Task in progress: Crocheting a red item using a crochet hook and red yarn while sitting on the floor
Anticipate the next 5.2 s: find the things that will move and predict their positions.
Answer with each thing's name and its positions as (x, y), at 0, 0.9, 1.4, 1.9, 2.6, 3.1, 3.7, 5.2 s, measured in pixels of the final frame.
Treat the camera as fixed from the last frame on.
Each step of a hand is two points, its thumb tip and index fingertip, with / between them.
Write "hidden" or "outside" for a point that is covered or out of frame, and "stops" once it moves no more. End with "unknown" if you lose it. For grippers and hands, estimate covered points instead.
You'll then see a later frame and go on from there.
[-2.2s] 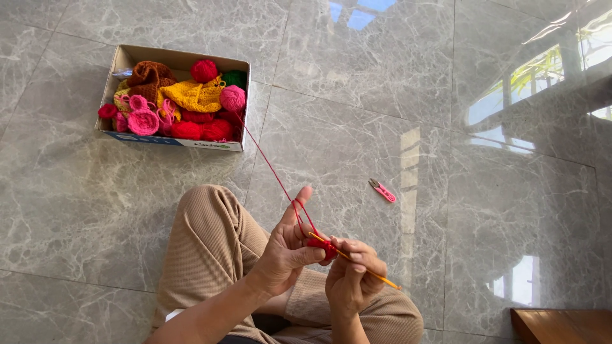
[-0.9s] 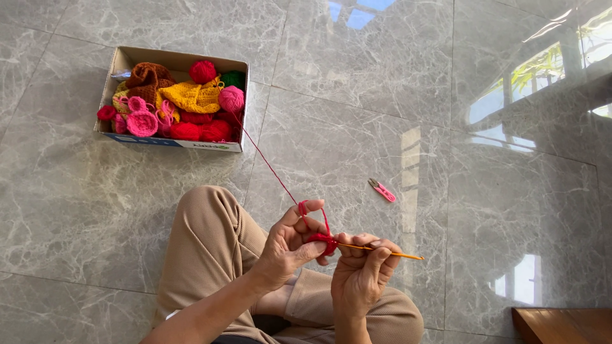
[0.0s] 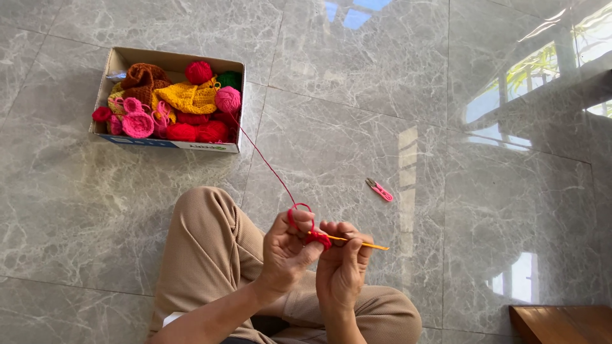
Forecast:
orange crochet hook: (348, 241) (342, 261) (336, 261) (331, 260) (354, 272) (363, 281) (358, 287) (341, 258)
small red crochet piece with yarn: (318, 241) (318, 255) (317, 252) (313, 253) (309, 261) (306, 261) (293, 254) (307, 258)
left hand: (320, 250)/(309, 218) (310, 256)/(316, 203) (323, 258)/(294, 192) (323, 257)/(286, 193) (306, 258)/(308, 192) (304, 257)/(309, 192) (290, 251)/(310, 204) (306, 258)/(308, 200)
right hand: (359, 245)/(348, 238) (334, 266)/(336, 256) (328, 261)/(331, 256) (324, 258)/(325, 257) (355, 279)/(353, 269) (359, 286)/(356, 272) (356, 293)/(353, 280) (344, 268)/(339, 256)

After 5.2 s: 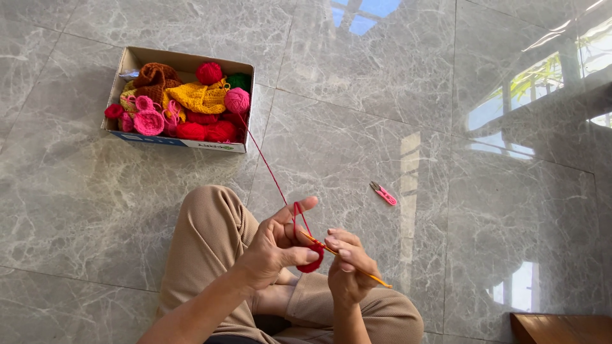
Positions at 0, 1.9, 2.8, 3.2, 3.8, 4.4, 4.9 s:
orange crochet hook: (345, 259) hidden (367, 249) (354, 251) (350, 273) (347, 265) (355, 247)
small red crochet piece with yarn: (311, 258) hidden (354, 267) (328, 248) (325, 255) (322, 252) (317, 254)
left hand: (310, 258)/(313, 201) (347, 286)/(356, 292) (311, 241)/(302, 239) (325, 260)/(309, 189) (324, 263)/(316, 203) (325, 264)/(309, 206) (317, 266)/(313, 214)
right hand: (347, 269)/(343, 257) (484, 288)/(485, 279) (379, 252)/(369, 248) (352, 253)/(352, 247) (345, 265)/(343, 264) (342, 259)/(341, 256) (369, 247)/(354, 243)

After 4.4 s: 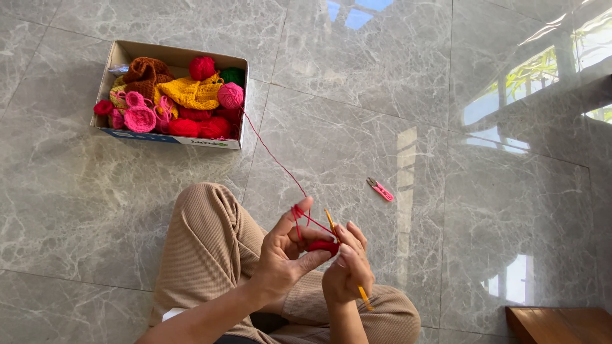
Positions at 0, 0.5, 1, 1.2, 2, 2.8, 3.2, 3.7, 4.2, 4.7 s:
orange crochet hook: (348, 260) (356, 242) (372, 252) (375, 254) (374, 256) (336, 270) (370, 276) (347, 255) (338, 259) (368, 266)
small red crochet piece with yarn: (323, 247) (317, 249) (315, 248) (315, 249) (326, 255) (321, 249) (311, 244) (323, 250) (320, 251) (309, 250)
left hand: (326, 259)/(309, 201) (318, 261)/(314, 210) (317, 257)/(312, 218) (317, 259)/(312, 221) (324, 261)/(323, 249) (322, 260)/(309, 201) (310, 253)/(311, 218) (324, 258)/(307, 197) (318, 257)/(289, 184) (307, 254)/(287, 178)
right hand: (343, 255)/(342, 251) (370, 242)/(355, 238) (382, 256)/(367, 248) (380, 259)/(367, 250) (380, 262)/(368, 252) (327, 272)/(329, 264) (365, 277)/(362, 265) (344, 262)/(342, 251) (332, 261)/(331, 254) (367, 269)/(363, 259)

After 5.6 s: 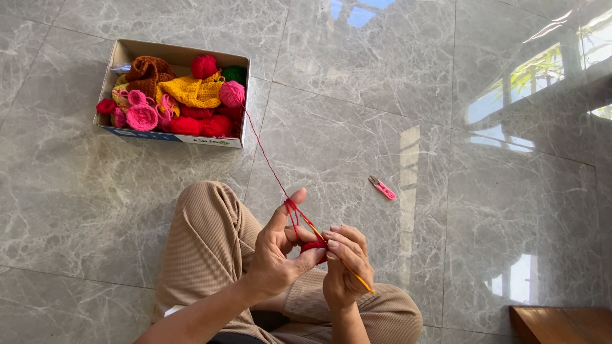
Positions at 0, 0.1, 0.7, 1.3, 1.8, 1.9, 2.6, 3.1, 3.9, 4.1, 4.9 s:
orange crochet hook: (339, 256) (336, 256) (364, 273) (371, 269) (353, 246) (357, 244) (349, 245) (376, 256) (374, 278) (354, 283) (374, 269)
small red crochet piece with yarn: (315, 249) (316, 250) (306, 244) (302, 245) (316, 241) (316, 241) (324, 250) (316, 247) (320, 247) (316, 237) (317, 247)
left hand: (321, 256)/(301, 191) (321, 255)/(301, 189) (305, 247)/(305, 186) (303, 245)/(312, 200) (322, 253)/(317, 208) (319, 253)/(316, 209) (323, 262)/(311, 196) (314, 255)/(308, 215) (324, 255)/(317, 238) (321, 244)/(303, 205) (312, 254)/(316, 219)
right hand: (327, 252)/(330, 247) (327, 255)/(329, 251) (361, 273)/(359, 265) (374, 274)/(369, 265) (361, 252)/(353, 243) (365, 249)/(356, 241) (356, 253)/(351, 242) (383, 265)/(372, 250) (371, 283)/(368, 269) (350, 271)/(344, 253) (372, 269)/(368, 260)

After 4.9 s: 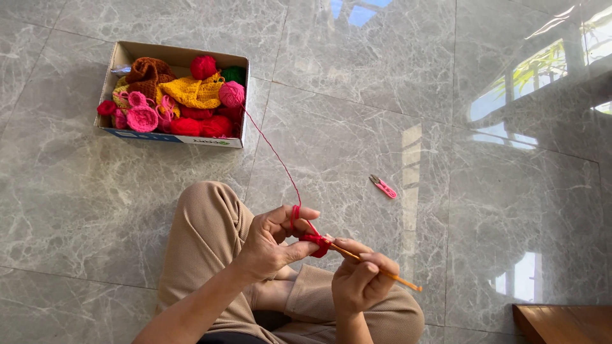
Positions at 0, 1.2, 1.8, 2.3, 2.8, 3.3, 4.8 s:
orange crochet hook: (374, 267) (381, 263) (362, 250) (359, 254) (347, 255) (364, 255) (349, 246)
small red crochet piece with yarn: (318, 245) (360, 294) (331, 270) (325, 252) (316, 250) (310, 248) (319, 247)
left hand: (313, 252)/(317, 216) (277, 252)/(290, 225) (288, 245)/(296, 222) (326, 258)/(319, 200) (312, 255)/(301, 185) (311, 249)/(311, 199) (323, 252)/(326, 218)
right hand: (373, 266)/(369, 258) (394, 254)/(383, 258) (377, 247)/(365, 247) (363, 261)/(357, 250) (345, 262)/(342, 251) (368, 261)/(362, 250) (353, 253)/(349, 243)

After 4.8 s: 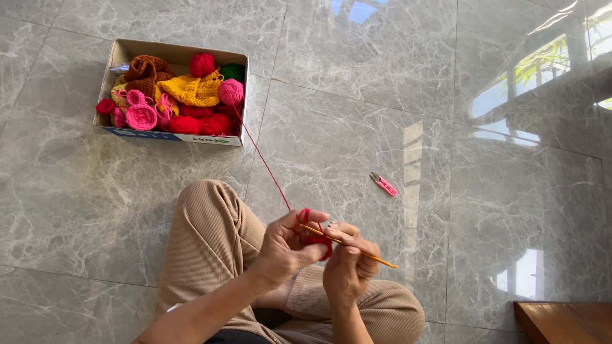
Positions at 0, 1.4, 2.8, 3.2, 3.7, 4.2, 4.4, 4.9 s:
orange crochet hook: (348, 246) (369, 251) (361, 262) (367, 269) (348, 246) (366, 259) (365, 250) (354, 275)
small red crochet piece with yarn: (318, 247) (346, 268) (312, 251) (301, 249) (322, 254) (349, 275) (336, 255) (333, 265)
left hand: (322, 251)/(325, 217) (277, 214)/(288, 215) (312, 249)/(314, 201) (304, 244)/(315, 205) (325, 258)/(311, 193) (312, 252)/(306, 194) (326, 277)/(304, 181) (329, 268)/(313, 194)
right hand: (352, 252)/(348, 243) (385, 250)/(371, 248) (363, 269)/(358, 256) (370, 277)/(364, 264) (357, 251)/(348, 243) (382, 255)/(368, 254) (377, 256)/(366, 249) (350, 275)/(354, 273)

